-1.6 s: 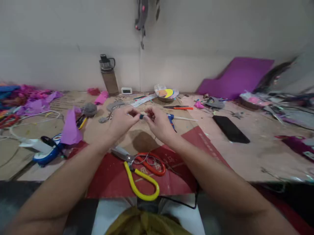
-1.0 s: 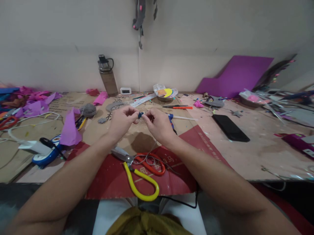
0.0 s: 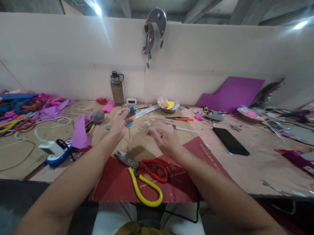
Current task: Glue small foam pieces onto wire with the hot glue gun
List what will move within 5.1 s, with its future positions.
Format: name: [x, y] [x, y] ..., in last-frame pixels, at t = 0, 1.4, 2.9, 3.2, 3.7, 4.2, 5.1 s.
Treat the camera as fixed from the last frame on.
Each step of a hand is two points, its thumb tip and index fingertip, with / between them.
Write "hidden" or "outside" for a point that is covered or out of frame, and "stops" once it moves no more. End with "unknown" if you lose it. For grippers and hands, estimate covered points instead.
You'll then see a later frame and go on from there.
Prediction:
small blue foam piece on thin gray wire: [132, 111] [136, 113] [141, 118] [140, 118] [141, 118] [141, 118] [139, 117]
blue hot glue gun: [172, 127] [165, 114] [159, 120] [159, 120] [159, 121] [159, 121] [165, 118]
left hand: [130, 109]/[128, 110] [134, 113]/[134, 113] [139, 116]/[138, 118] [139, 115]/[137, 117] [140, 116]/[138, 118] [140, 117]/[138, 118] [138, 114]/[136, 117]
right hand: [149, 128]/[148, 136] [160, 123]/[161, 117] [157, 129]/[156, 122] stops

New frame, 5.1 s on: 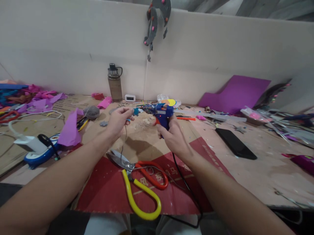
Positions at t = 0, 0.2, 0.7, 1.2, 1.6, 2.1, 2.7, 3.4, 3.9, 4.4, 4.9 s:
small blue foam piece on thin gray wire: [136, 112] [136, 111] [140, 115] [143, 115] [144, 116] [144, 117] [144, 117] [149, 120] [147, 124] stops
blue hot glue gun: [166, 113] [168, 112] [169, 125] [175, 126] stops
left hand: [135, 109]/[133, 112] [134, 110]/[133, 113] [139, 116]/[141, 117] [139, 114]/[140, 115] [143, 115]/[142, 116] [143, 114]/[142, 116] [144, 116]/[143, 117] [148, 118]/[147, 119] [147, 123]/[145, 126] [147, 125]/[145, 128] [144, 124]/[142, 128]

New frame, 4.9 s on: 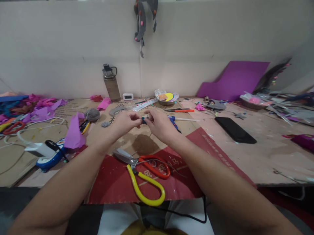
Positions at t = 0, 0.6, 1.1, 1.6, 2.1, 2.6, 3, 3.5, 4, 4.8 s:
small blue foam piece on thin gray wire: [144, 121] [132, 110] [128, 109] [127, 109] [127, 109] [118, 103] [137, 107] [140, 108] [147, 111] [132, 105]
left hand: [142, 121]/[141, 125] [129, 112]/[129, 114] [127, 111]/[126, 113] [126, 111]/[125, 114] [126, 111]/[125, 114] [119, 107]/[118, 109] [134, 109]/[133, 111] [140, 111]/[139, 115] [146, 114]/[144, 117] [132, 109]/[131, 111]
right hand: [146, 119]/[144, 115] [142, 123]/[141, 127] [138, 122]/[138, 127] [139, 119]/[140, 125] [141, 118]/[140, 124] [144, 115]/[146, 124] [141, 116]/[144, 110] [145, 111]/[144, 112] [148, 112]/[151, 116] [135, 127]/[133, 126]

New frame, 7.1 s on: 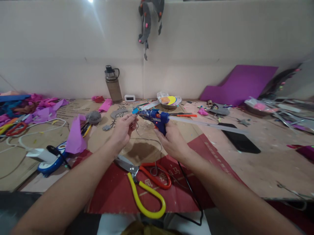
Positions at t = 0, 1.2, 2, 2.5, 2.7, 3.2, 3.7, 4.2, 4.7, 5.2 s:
small blue foam piece on thin gray wire: [135, 111] [135, 111] [135, 111] [135, 111] [133, 110] [135, 111] [142, 114] [151, 122] [143, 119] [141, 119]
blue hot glue gun: [158, 119] [159, 120] [159, 120] [159, 120] [163, 118] [170, 122] [175, 129] stops
left hand: [137, 115]/[136, 119] [137, 116]/[135, 119] [138, 115]/[135, 118] [137, 115]/[135, 118] [136, 116]/[133, 118] [138, 116]/[135, 118] [140, 119]/[140, 120] [147, 122]/[148, 121] [143, 119]/[140, 121] [142, 118]/[138, 121]
right hand: [156, 128]/[154, 120] [156, 128]/[154, 120] [156, 128]/[154, 119] [156, 129]/[155, 120] [157, 128]/[157, 124] [165, 128]/[170, 127] [147, 115]/[146, 114] [155, 119]/[157, 123] [141, 131]/[149, 120] [148, 125]/[147, 122]

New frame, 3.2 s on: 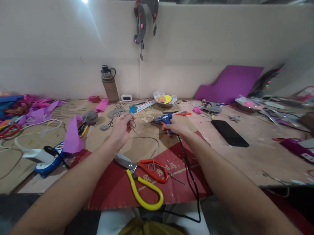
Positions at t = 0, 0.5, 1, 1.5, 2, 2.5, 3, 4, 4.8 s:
small blue foam piece on thin gray wire: [132, 110] [139, 112] [148, 120] [141, 118] stops
blue hot glue gun: [166, 119] [174, 125] stops
left hand: [135, 115]/[132, 117] [138, 117]/[138, 118] [144, 120]/[145, 120] [141, 117]/[138, 120] [139, 116]/[136, 119] [142, 118]/[138, 120] [145, 121]/[139, 119] [146, 123]/[144, 121] [145, 122]/[143, 122]
right hand: [162, 126]/[167, 125] [145, 113]/[144, 112] [152, 118]/[154, 121] [139, 129]/[146, 119] [145, 123]/[145, 120] [146, 120]/[144, 121] [147, 118]/[147, 121] [147, 119]/[147, 122] [146, 120]/[145, 120]

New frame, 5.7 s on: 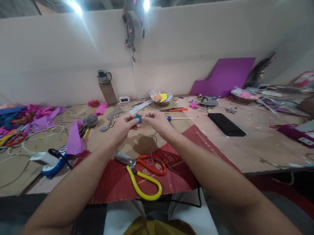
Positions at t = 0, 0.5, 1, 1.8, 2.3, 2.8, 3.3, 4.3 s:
small blue foam piece on thin gray wire: [138, 119] [137, 122] [137, 121] [135, 119] [126, 115] [123, 114] [109, 105] [115, 110]
blue hot glue gun: [169, 119] [169, 119] [169, 119] [169, 119] [169, 119] [165, 120] [163, 122] [163, 123]
left hand: [140, 120]/[139, 121] [139, 124]/[138, 124] [139, 121]/[137, 120] [137, 120]/[137, 119] [126, 113]/[125, 114] [124, 112]/[121, 113] [109, 104]/[106, 107] [115, 108]/[113, 109]
right hand: [142, 118]/[143, 120] [142, 122]/[141, 123] [142, 119]/[141, 118] [139, 120]/[141, 126] [129, 142]/[131, 144] [144, 120]/[144, 123] [162, 118]/[166, 117] unknown

